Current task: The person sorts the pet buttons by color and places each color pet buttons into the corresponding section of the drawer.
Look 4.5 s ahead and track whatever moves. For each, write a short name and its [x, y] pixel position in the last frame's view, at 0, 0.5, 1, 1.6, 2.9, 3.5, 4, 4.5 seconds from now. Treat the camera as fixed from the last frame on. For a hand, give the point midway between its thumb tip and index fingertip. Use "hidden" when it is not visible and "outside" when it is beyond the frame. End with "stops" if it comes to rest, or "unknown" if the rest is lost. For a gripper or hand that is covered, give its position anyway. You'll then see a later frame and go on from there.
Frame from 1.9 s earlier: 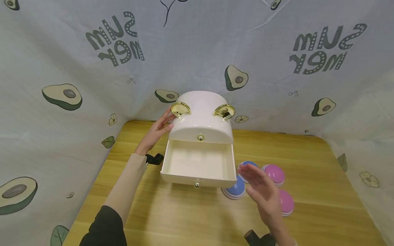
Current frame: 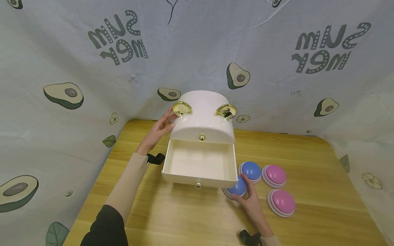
blue pet button: [236, 189] [237, 188] [237, 189] [244, 187] [231, 162] [201, 158] [188, 158] [185, 159]
right hand: [245, 186] [243, 186] [244, 186] [253, 186] [241, 161] [209, 156] [195, 157] [191, 158]

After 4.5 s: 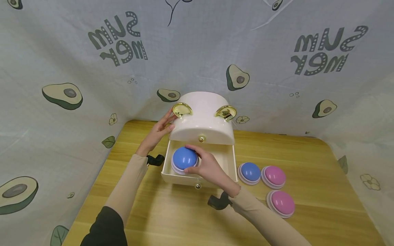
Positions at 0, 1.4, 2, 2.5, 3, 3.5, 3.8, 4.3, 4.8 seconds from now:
right hand: [191, 159] [224, 152] [250, 153] [259, 155] [262, 164] [264, 169] [263, 170] [260, 172] [258, 173]

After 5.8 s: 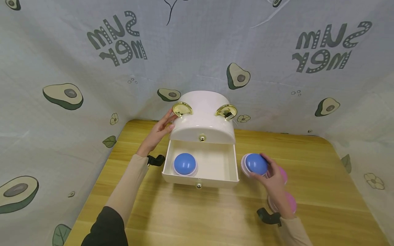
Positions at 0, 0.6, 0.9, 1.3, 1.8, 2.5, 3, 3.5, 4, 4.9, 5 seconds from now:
blue pet button: [255, 165] [245, 157] [230, 158] [218, 160] [214, 158] [213, 157] [211, 163] stops
right hand: [265, 164] [254, 157] [239, 157] [226, 159] [220, 158] [219, 157] [220, 159] [224, 157] [217, 182] [205, 193] [204, 192]

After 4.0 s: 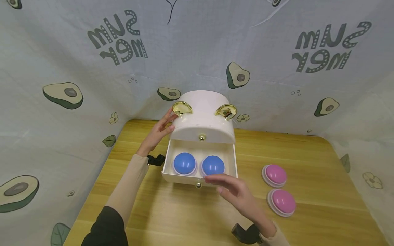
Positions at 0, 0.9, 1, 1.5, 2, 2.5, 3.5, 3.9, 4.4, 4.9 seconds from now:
white rectangular drawer with gold knob: [200, 164] [200, 164] [200, 164] [200, 164] [201, 161] [199, 153] [199, 142] stops
right hand: [219, 185] [206, 195] [206, 195] [206, 193] [207, 185] [204, 172] [205, 149] [205, 147] [209, 154] [207, 159]

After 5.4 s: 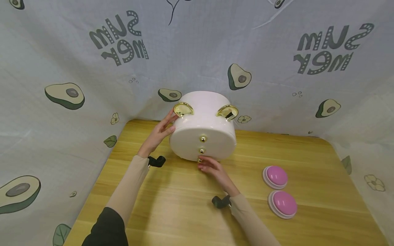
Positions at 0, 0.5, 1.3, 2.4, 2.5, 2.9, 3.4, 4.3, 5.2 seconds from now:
white curved drawer with gold knob: [200, 158] [201, 158] [200, 158] [199, 169] [199, 171] [199, 175] stops
right hand: [207, 164] [207, 164] [207, 164] [204, 191] [204, 194] [205, 202] [205, 204] [282, 191] [298, 196]

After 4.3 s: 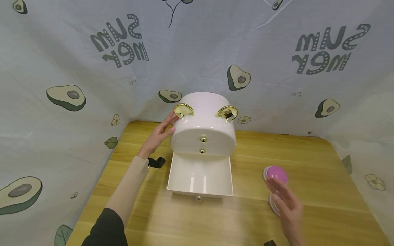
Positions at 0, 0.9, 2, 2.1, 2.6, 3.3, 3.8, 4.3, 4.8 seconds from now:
pink pet button: [275, 204] [275, 204] [284, 203] [284, 202] [275, 185] [214, 172] [193, 170] [187, 169] [188, 174]
right hand: [282, 190] [298, 196] [295, 200] [295, 199] [284, 184] [221, 171] [197, 169] [191, 169] [191, 171]

